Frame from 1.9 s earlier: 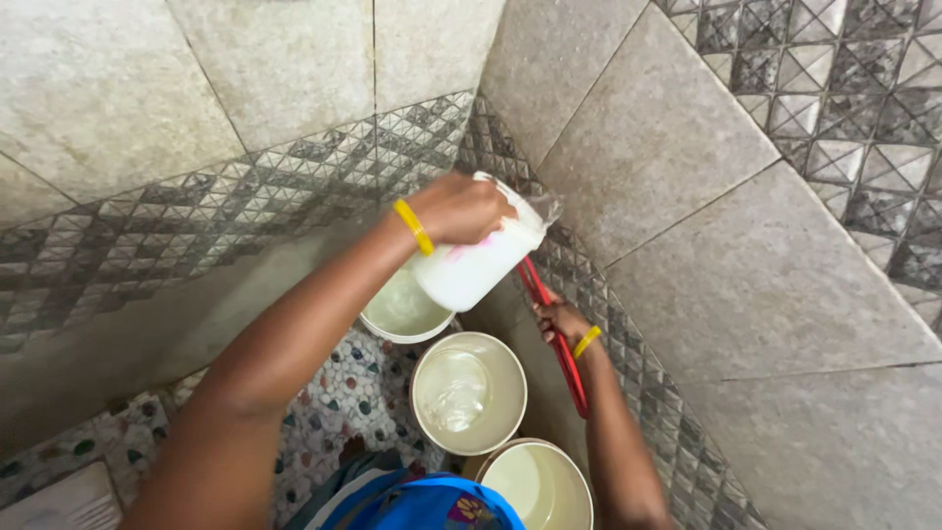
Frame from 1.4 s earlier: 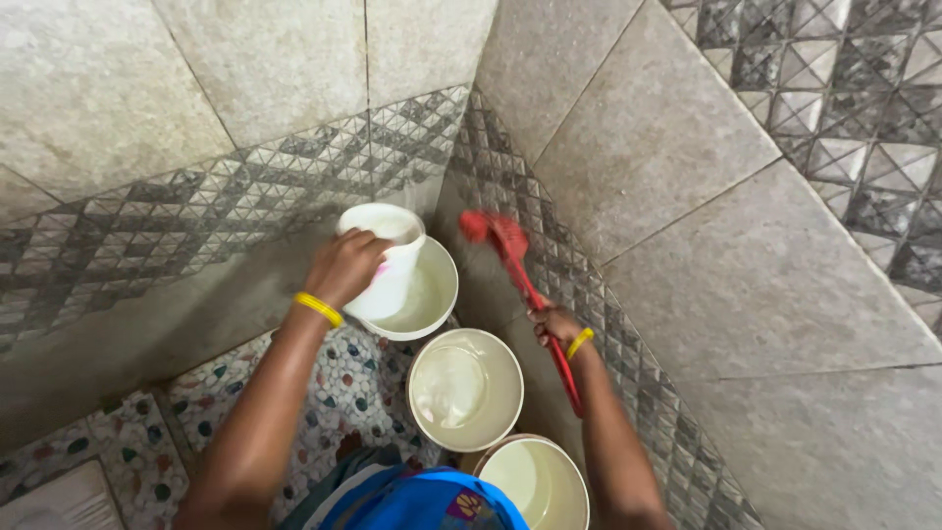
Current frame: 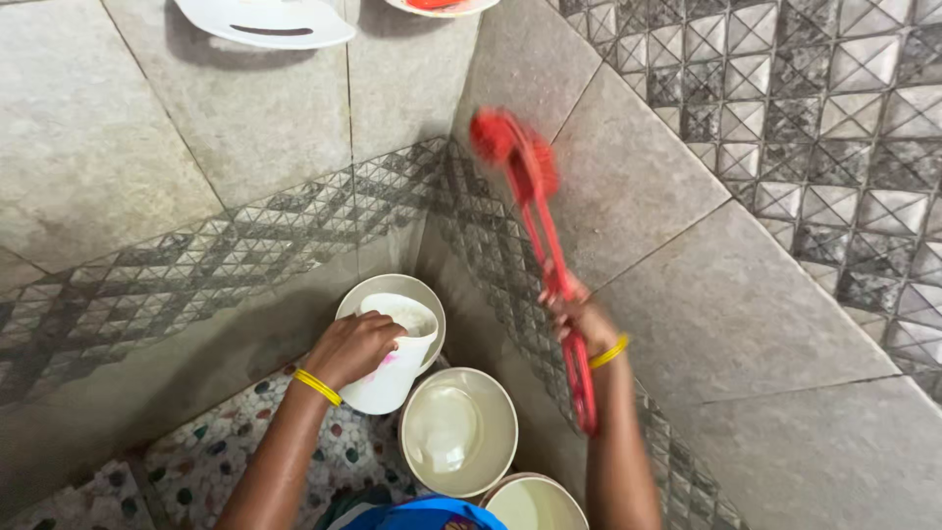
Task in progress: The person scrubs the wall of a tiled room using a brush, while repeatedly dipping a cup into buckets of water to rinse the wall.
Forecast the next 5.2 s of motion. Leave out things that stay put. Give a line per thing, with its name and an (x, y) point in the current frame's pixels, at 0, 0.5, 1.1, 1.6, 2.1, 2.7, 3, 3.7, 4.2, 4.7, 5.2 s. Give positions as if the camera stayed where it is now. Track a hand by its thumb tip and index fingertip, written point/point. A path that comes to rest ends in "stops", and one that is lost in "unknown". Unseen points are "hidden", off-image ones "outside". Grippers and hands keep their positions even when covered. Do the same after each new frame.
white plastic cup: (389, 355) (498, 243) (405, 271) (408, 315) (453, 324) (422, 347) (429, 341) (432, 340) (406, 330) (382, 335) (346, 333)
red long-handled scrub brush: (548, 256) (575, 267) (535, 327) (541, 327) (568, 342) (582, 346) (617, 292) (534, 306) (509, 278) (487, 229) (442, 143)
left hand: (393, 345)/(399, 338) (520, 181)/(531, 183) (415, 270)/(420, 258) (414, 314)/(419, 304) (458, 327)/(464, 316) (430, 334)/(436, 327) (433, 336)/(439, 327) (438, 331)/(442, 324) (409, 328)/(413, 319) (386, 332)/(389, 324) (351, 331)/(354, 321)
right hand: (552, 309)/(549, 273) (574, 303)/(570, 264) (532, 342)/(528, 324) (541, 346)/(536, 323) (565, 366)/(562, 352) (580, 374)/(579, 366) (619, 343)/(617, 326) (527, 322)/(524, 312) (509, 289)/(511, 285) (483, 243)/(485, 237) (438, 172)/(440, 148)

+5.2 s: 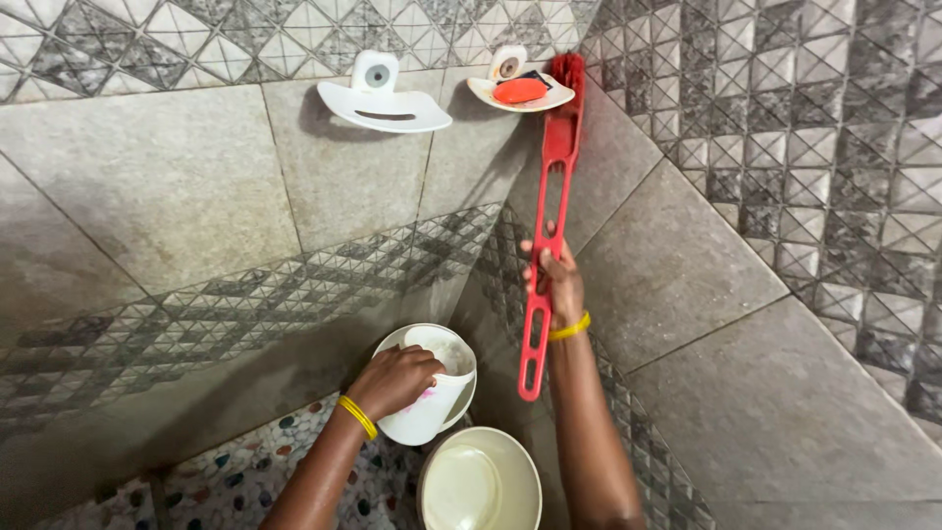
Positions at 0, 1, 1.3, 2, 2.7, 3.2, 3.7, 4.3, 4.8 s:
white plastic cup: (427, 387) (427, 385) (417, 382) (420, 361) (440, 365) (455, 358) (473, 337) (468, 342) (470, 362)
red long-handled scrub brush: (551, 228) (553, 247) (554, 218) (590, 182) (640, 127) (670, 86) (678, 44) (677, 194) (714, 238)
left hand: (431, 386)/(436, 378) (432, 380)/(437, 373) (422, 377)/(427, 371) (423, 362)/(427, 354) (448, 358)/(449, 354) (459, 349)/(465, 345) (465, 347)/(471, 340) (460, 354)/(466, 347) (477, 352)/(483, 348)
right hand: (542, 254)/(546, 231) (549, 268)/(542, 279) (557, 240)/(548, 240) (593, 215)/(581, 226) (644, 160)/(629, 164) (675, 128)/(655, 139) (680, 89)/(657, 107) (677, 233)/(669, 245) (693, 294)/(701, 285)

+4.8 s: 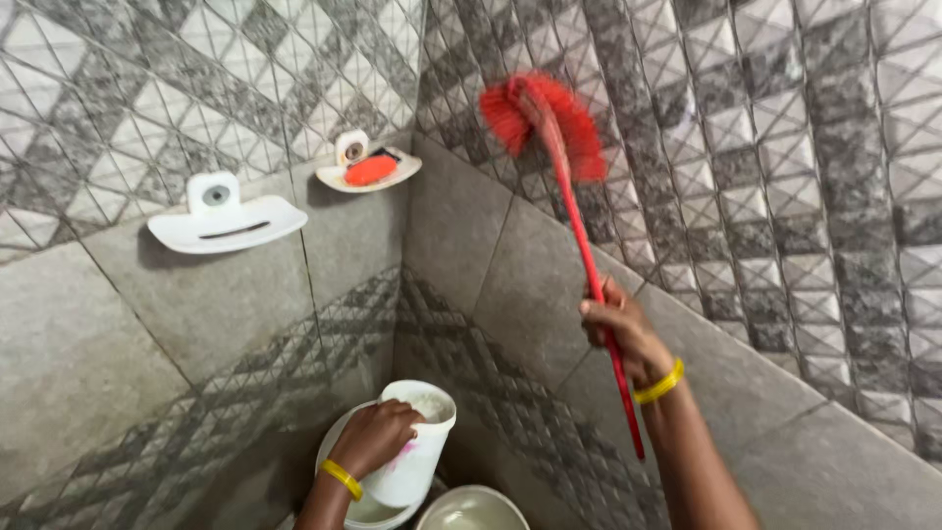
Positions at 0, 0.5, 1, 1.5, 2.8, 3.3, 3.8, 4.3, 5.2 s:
white plastic cup: (408, 443) (407, 469) (420, 453) (407, 449) (386, 450) (377, 450) (371, 452) (382, 445) (462, 268)
red long-handled scrub brush: (584, 253) (586, 274) (605, 281) (592, 304) (563, 206) (504, 307) (550, 344) (582, 392) (572, 412)
left hand: (412, 431)/(417, 423) (412, 453)/(418, 447) (425, 441)/(430, 434) (412, 437)/(416, 432) (392, 438)/(396, 431) (383, 438)/(386, 433) (376, 439)/(383, 430) (388, 433)/(393, 424) (447, 259)/(457, 246)
right hand: (584, 307)/(589, 297) (590, 307)/(582, 283) (612, 327)/(612, 335) (596, 352)/(588, 331) (563, 258)/(558, 231) (508, 330)/(500, 318) (562, 381)/(556, 361) (591, 418)/(583, 412) (573, 429)/(566, 420)

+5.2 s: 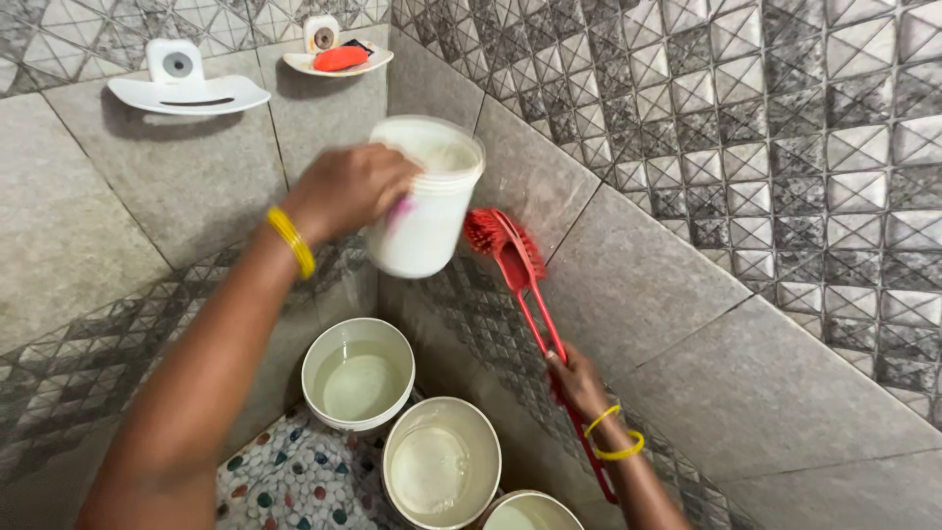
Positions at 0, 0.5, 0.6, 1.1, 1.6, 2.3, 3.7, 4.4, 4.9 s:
white plastic cup: (422, 196) (342, 384) (355, 387) (447, 330) (421, 328) (417, 340) (429, 349) (456, 356) (464, 376)
red long-handled scrub brush: (548, 339) (570, 280) (534, 343) (582, 313) (592, 292) (558, 330) (532, 306) (590, 226) (596, 293)
left hand: (406, 187)/(416, 173) (345, 373)/(355, 363) (357, 375)/(365, 367) (454, 326)/(462, 317) (435, 311)/(433, 302) (429, 323)/(428, 313) (435, 338)/(430, 331) (496, 373)/(488, 366) (509, 405)/(495, 392)
right hand: (548, 354)/(542, 347) (568, 303)/(567, 315) (540, 359)/(547, 369) (584, 324)/(577, 339) (589, 307)/(587, 330) (561, 345)/(558, 362) (525, 324)/(510, 340) (554, 277)/(533, 284) (561, 318)/(538, 325)

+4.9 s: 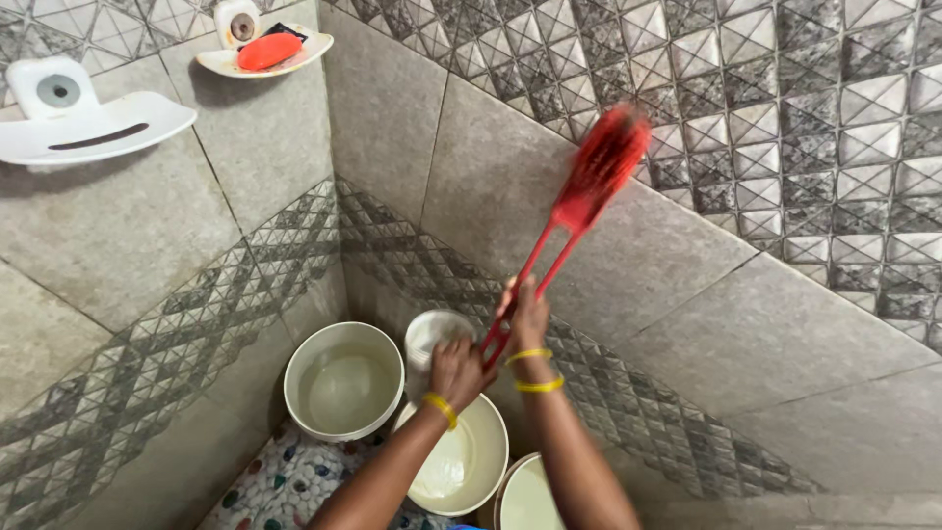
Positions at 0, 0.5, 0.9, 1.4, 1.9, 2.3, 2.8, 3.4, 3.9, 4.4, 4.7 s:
white plastic cup: (443, 350) (446, 374) (515, 273) (413, 350) (608, 88) (489, 255) (595, 220) (557, 224) (413, 332) (469, 212) (383, 294)
red long-handled scrub brush: (561, 246) (541, 275) (701, 109) (594, 378) (580, 403) (585, 409) (589, 424) (602, 441) (598, 424) (594, 391) (663, 283)
left hand: (493, 371)/(477, 360) (495, 393)/(478, 373) (564, 288)/(549, 249) (460, 334)/(450, 313) (662, 42)/(632, 36) (503, 262)/(491, 236) (589, 202)/(571, 171) (574, 213)/(563, 183) (438, 330)/(433, 312) (502, 184)/(489, 166) (416, 271)/(401, 262)
right hand: (530, 276)/(508, 287) (527, 293)/(507, 306) (667, 147)/(633, 162) (600, 401)/(600, 412) (586, 420)/(587, 426) (590, 425)/(599, 429) (592, 437)/(599, 439) (607, 454)/(617, 456) (601, 439)/(606, 443) (602, 404)/(613, 417) (668, 312)/(662, 316)

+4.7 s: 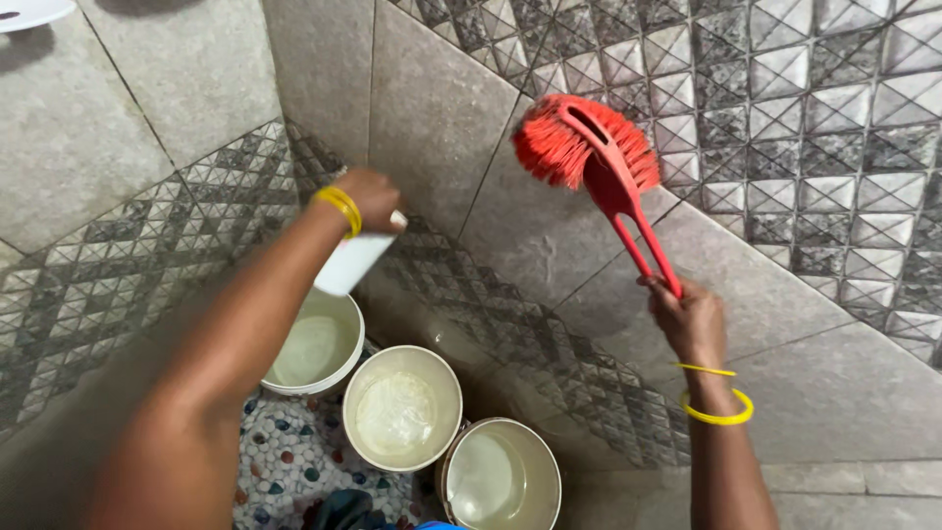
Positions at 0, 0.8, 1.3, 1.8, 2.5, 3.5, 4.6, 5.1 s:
white plastic cup: (353, 250) (398, 374) (370, 393) stops
red long-handled scrub brush: (652, 258) (531, 308) (523, 177) (573, 155) (589, 135) (546, 151) (564, 175) (555, 191)
left hand: (397, 227)/(381, 216) (414, 354)/(417, 339) (495, 285)/(501, 303) (491, 265)/(490, 293) (500, 238)/(497, 267) (484, 270)/(501, 290) (499, 278)/(500, 266) (505, 269)/(503, 262)
right hand: (655, 287)/(647, 291) (538, 323)/(546, 338) (509, 220)/(492, 231) (528, 210)/(505, 227) (533, 191)/(515, 216) (516, 198)/(498, 211) (514, 222)/(510, 235) (523, 215)/(517, 231)

